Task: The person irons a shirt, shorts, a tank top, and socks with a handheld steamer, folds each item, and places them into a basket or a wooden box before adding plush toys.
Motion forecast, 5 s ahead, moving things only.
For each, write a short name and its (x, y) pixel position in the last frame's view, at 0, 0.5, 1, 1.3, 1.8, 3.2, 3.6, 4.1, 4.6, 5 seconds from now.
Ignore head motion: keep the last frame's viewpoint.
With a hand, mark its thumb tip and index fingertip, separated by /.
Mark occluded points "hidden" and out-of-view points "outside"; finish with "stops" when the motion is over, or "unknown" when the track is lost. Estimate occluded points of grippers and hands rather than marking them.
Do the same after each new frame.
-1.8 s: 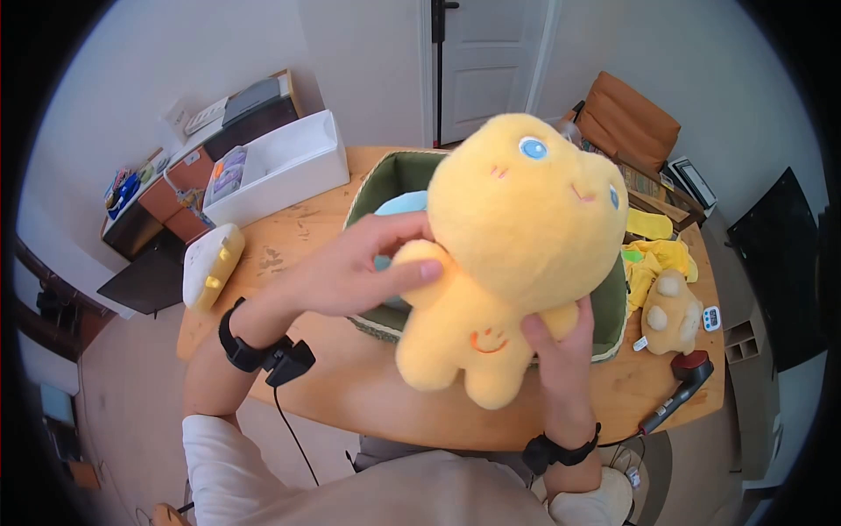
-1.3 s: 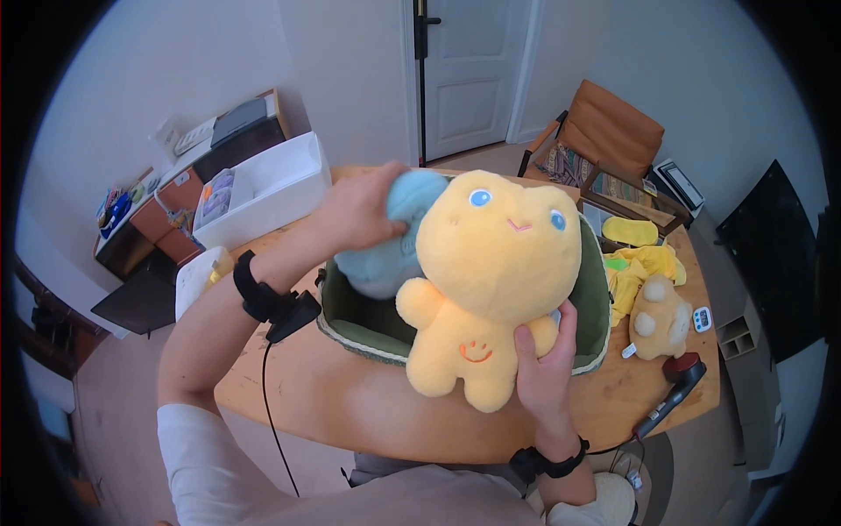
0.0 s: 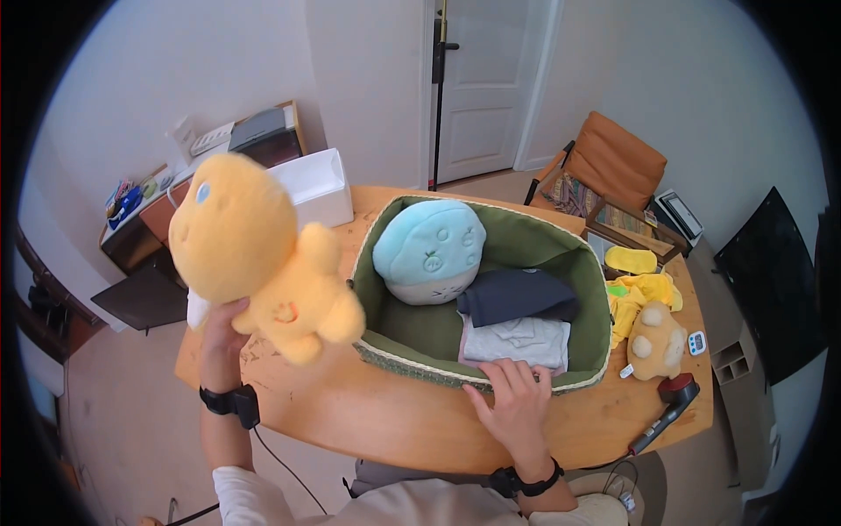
yellow frog plush toy: (256, 256) (452, 325) (434, 290) (413, 296) (429, 201) stops
green woven basket: (480, 300) (488, 299) (480, 302) (481, 300) (486, 236) stops
sandwich plush toy: (197, 310) (197, 310) (197, 310) (197, 310) (225, 284) (376, 374) (386, 362) (382, 367) (424, 416) (489, 352)
white fabric organizer box: (313, 188) (313, 188) (313, 188) (313, 188) (313, 188) (313, 188) (286, 207) (294, 276) (297, 326) (314, 342)
left hand: (244, 302)/(249, 268) (408, 306)/(423, 226) (427, 304)/(445, 274) (400, 318)/(405, 285) (225, 270)/(212, 259) (342, 302)/(344, 293) (288, 229)/(288, 214) (282, 318)/(287, 313) (305, 384)/(308, 379) (315, 392)/(316, 378)
right hand: (471, 388)/(485, 369) (473, 387)/(486, 367) (475, 391)/(481, 366) (476, 391)/(482, 369) (548, 426)/(555, 413) (400, 359)/(413, 299) (412, 410)/(432, 344) (408, 421)/(439, 363) (455, 441)/(481, 374) (519, 407)/(540, 336)

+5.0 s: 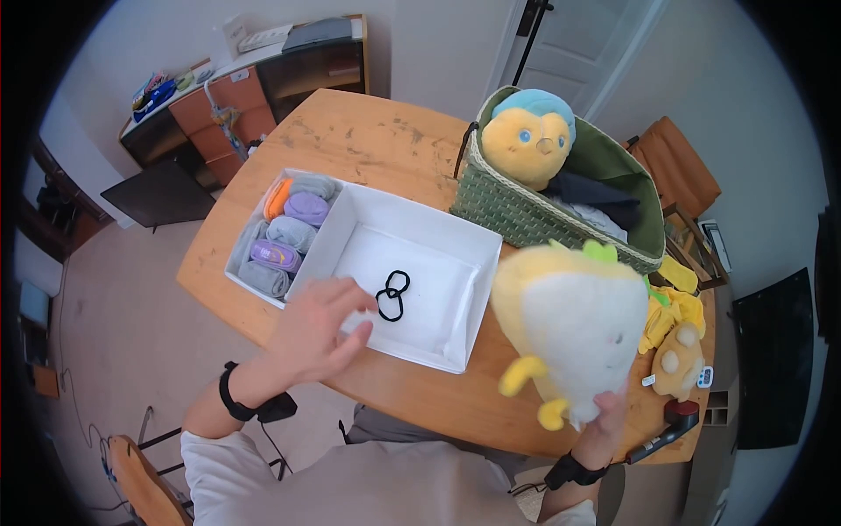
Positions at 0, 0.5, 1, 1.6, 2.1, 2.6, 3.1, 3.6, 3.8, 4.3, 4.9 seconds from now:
sandwich plush toy: (572, 329) (402, 261) (391, 249) (364, 90) stops
white fabric organizer box: (368, 270) (368, 270) (399, 272) (399, 272) (433, 287) (428, 289) (428, 284) (424, 283) (423, 285) (405, 283) (337, 163)
tan bear plush toy: (678, 362) (678, 362) (678, 362) (683, 358) (572, 360) (592, 337) (420, 323) (426, 316) (429, 309) (324, 110) (324, 110)
left hand: (361, 335)/(366, 317) (367, 299)/(364, 245) (379, 352)/(385, 308) (377, 354)/(366, 337) (416, 371)/(403, 358) (435, 375)/(410, 362) (409, 361)/(376, 281) (435, 333)/(414, 252) (446, 316)/(428, 243) (381, 366)/(334, 307) (351, 222)/(332, 207)
right hand: (591, 396)/(612, 325) (439, 311)/(454, 228) (451, 276)/(463, 217) (656, 360)/(677, 355) (590, 386)/(609, 370) (599, 363)/(640, 333) (483, 372)/(497, 320) (491, 380)/(511, 338) (473, 384)/(499, 335) (438, 365)/(466, 317) (628, 256)/(652, 247)

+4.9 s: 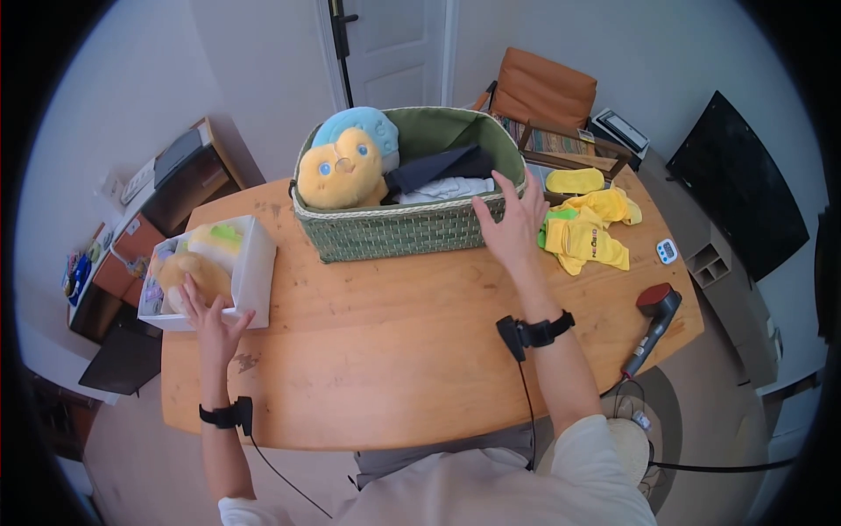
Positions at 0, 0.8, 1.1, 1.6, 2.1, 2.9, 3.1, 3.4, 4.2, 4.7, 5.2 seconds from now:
green woven basket: (410, 195) (335, 194) stops
white fabric organizer box: (213, 276) (196, 255) stops
wooden box with glass lid: (572, 160) (572, 160) (572, 160) (569, 171) (549, 209) (426, 290) (389, 301) (346, 311) (332, 299) stops
yellow ribbed-sole sock: (574, 181) (574, 181) (574, 181) (574, 181) (574, 181) (574, 181) (574, 181) (574, 181) (574, 181) (353, 308) (435, 304)
small yellow sock: hidden (628, 206) (628, 206) (628, 206) (628, 206) (628, 206) (628, 206) (628, 206) (628, 206) (608, 191) (535, 219)
yellow logo sock: (587, 245) (587, 245) (587, 245) (587, 245) (587, 245) (587, 245) (587, 245) (577, 333) (535, 338) stops
green grip sock: (544, 231) (544, 231) (544, 231) (544, 231) (544, 231) (544, 231) (490, 359) (545, 297) (468, 322) stops
green grip sock: hidden hidden hidden hidden hidden hidden hidden (518, 330) (503, 311) stops
left hand: (247, 314)/(227, 310) (227, 257)/(212, 244) (231, 275)/(208, 261) (324, 305)/(317, 287) (425, 301)/(419, 283) (348, 283)/(353, 287) (302, 301)/(309, 306) (265, 306)/(274, 310) (247, 329)/(237, 321) (336, 332)/(330, 300) (409, 324)/(414, 293)
right hand: (475, 205)/(495, 182) (397, 218)/(406, 183) (503, 200)/(521, 167) (550, 211)/(556, 200) (532, 260)/(537, 248) (498, 387)/(503, 349) (506, 371)/(507, 344) (546, 310)/(548, 302) (611, 218)/(622, 217) (610, 189)/(618, 193) (481, 319)/(456, 270)

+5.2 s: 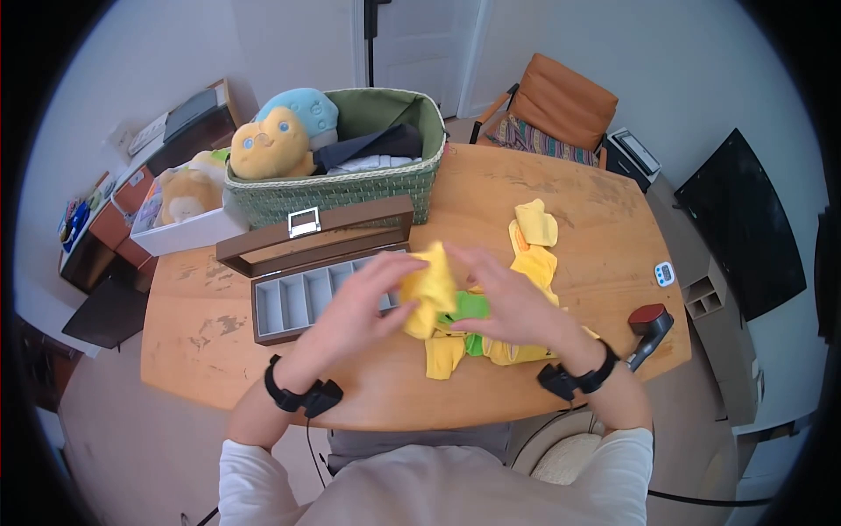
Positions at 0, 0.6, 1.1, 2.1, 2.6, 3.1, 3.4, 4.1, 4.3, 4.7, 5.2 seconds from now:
wooden box with glass lid: (322, 270) (324, 274) (280, 272) stops
yellow logo sock: (444, 355) (444, 355) (444, 355) (451, 350) (427, 304) (455, 298) (450, 328) (440, 341) (440, 341) (441, 336) (497, 315)
yellow logo sock: hidden hidden hidden hidden (533, 310) (533, 310) (533, 310) (533, 310) (533, 310) (533, 310) (568, 226)
yellow ribbed-sole sock: (428, 289) (495, 261) stops
golden yellow grip sock: (532, 263) (532, 263) (532, 263) (532, 263) (532, 263) (534, 284) (599, 251) (554, 297) (515, 314) (536, 285) (544, 273)
yellow logo sock: (515, 350) (515, 350) (512, 336) (594, 281) stops
green grip sock: (465, 313) (465, 313) (465, 313) (474, 314) (571, 254) (580, 230) stops
left hand: (401, 302)/(412, 271) (281, 244)/(275, 212) (230, 241)/(225, 216) (445, 359)/(440, 333) (398, 306)/(407, 296) (427, 279)/(436, 267) (400, 309)/(400, 295) (388, 337)/(383, 324) (389, 340)/(383, 327) (389, 338)/(386, 324) (462, 368)/(470, 358)
right hand: (475, 308)/(457, 255) (508, 335)/(504, 274) (526, 356)/(528, 293) (501, 326)/(507, 290) (584, 261)/(594, 247) (546, 292)/(549, 274) (619, 250)/(613, 246) (564, 264)/(553, 269) (494, 321)/(486, 306) (526, 266)/(526, 250) (588, 204)/(585, 193)

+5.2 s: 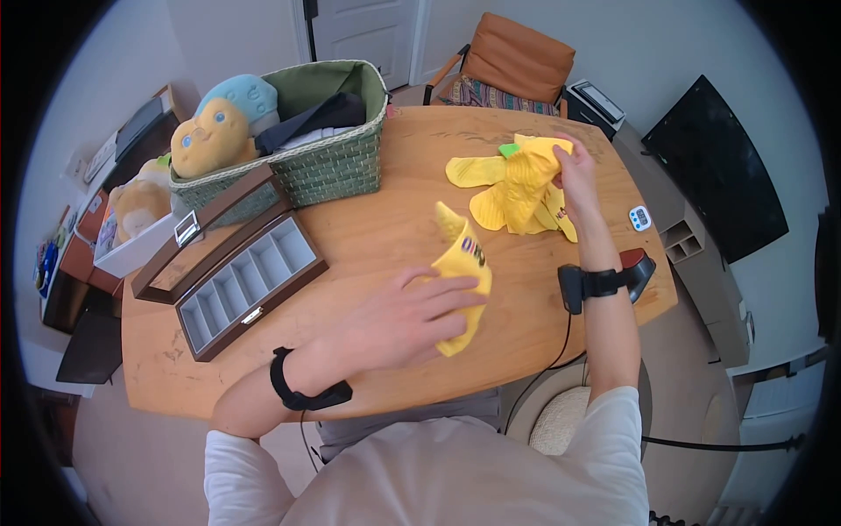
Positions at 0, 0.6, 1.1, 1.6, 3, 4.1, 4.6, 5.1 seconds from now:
handheld steamer: (636, 275) (636, 275) (636, 275) (624, 289) (448, 302) (497, 231) (450, 228) (376, 224)
yellow logo sock: (461, 276) (408, 323) stops
yellow logo sock: (530, 174) (422, 242) stops
left hand: (430, 339)/(436, 327) (344, 340)/(336, 327) (352, 315)/(341, 308) (352, 304)/(346, 304) (337, 278)/(332, 289) (267, 278)/(296, 294) (266, 269)/(293, 291) (260, 266)/(284, 282)
right hand: (549, 149)/(545, 138) (435, 287)/(432, 260) (614, 280)/(622, 288) (619, 293)/(620, 294) (489, 342)/(479, 297) (521, 273)/(519, 231) (478, 263)/(470, 227) (405, 267)/(400, 224)

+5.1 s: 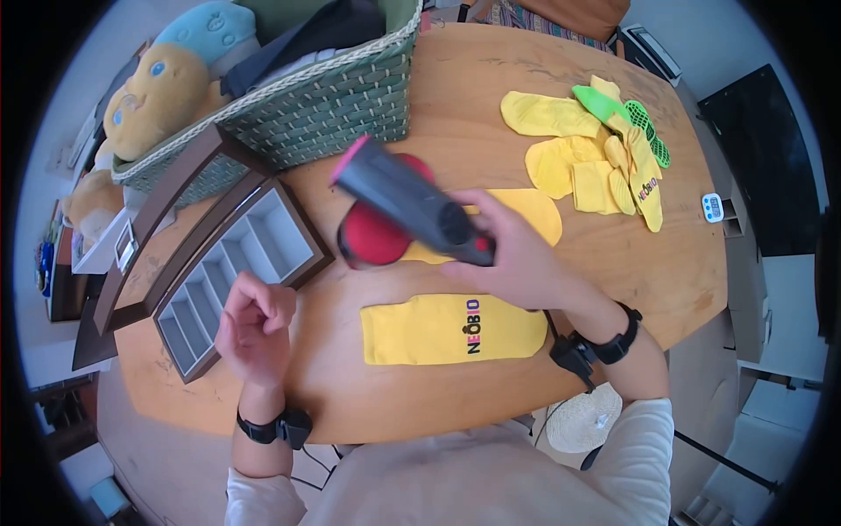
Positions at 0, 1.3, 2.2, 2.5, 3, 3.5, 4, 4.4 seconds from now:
handheld steamer: (405, 204) (641, 284) (644, 275) stops
yellow logo sock: (506, 217) (506, 217) (506, 217) (460, 238) (456, 246) (438, 282) (451, 321) (452, 277)
left hand: (217, 313)/(262, 317) (375, 312)/(373, 317) (379, 319)/(376, 309) (375, 326)/(371, 312) (383, 320)/(389, 279) (392, 311)/(385, 270) (365, 307)/(374, 298) (344, 290)/(341, 276)
right hand: (451, 278)/(444, 205) (663, 296)/(676, 293) (500, 285)/(502, 265) (507, 270)/(500, 242) (499, 256)/(498, 244) (483, 260)/(486, 250) (499, 284)/(503, 259) (514, 238)/(529, 214)

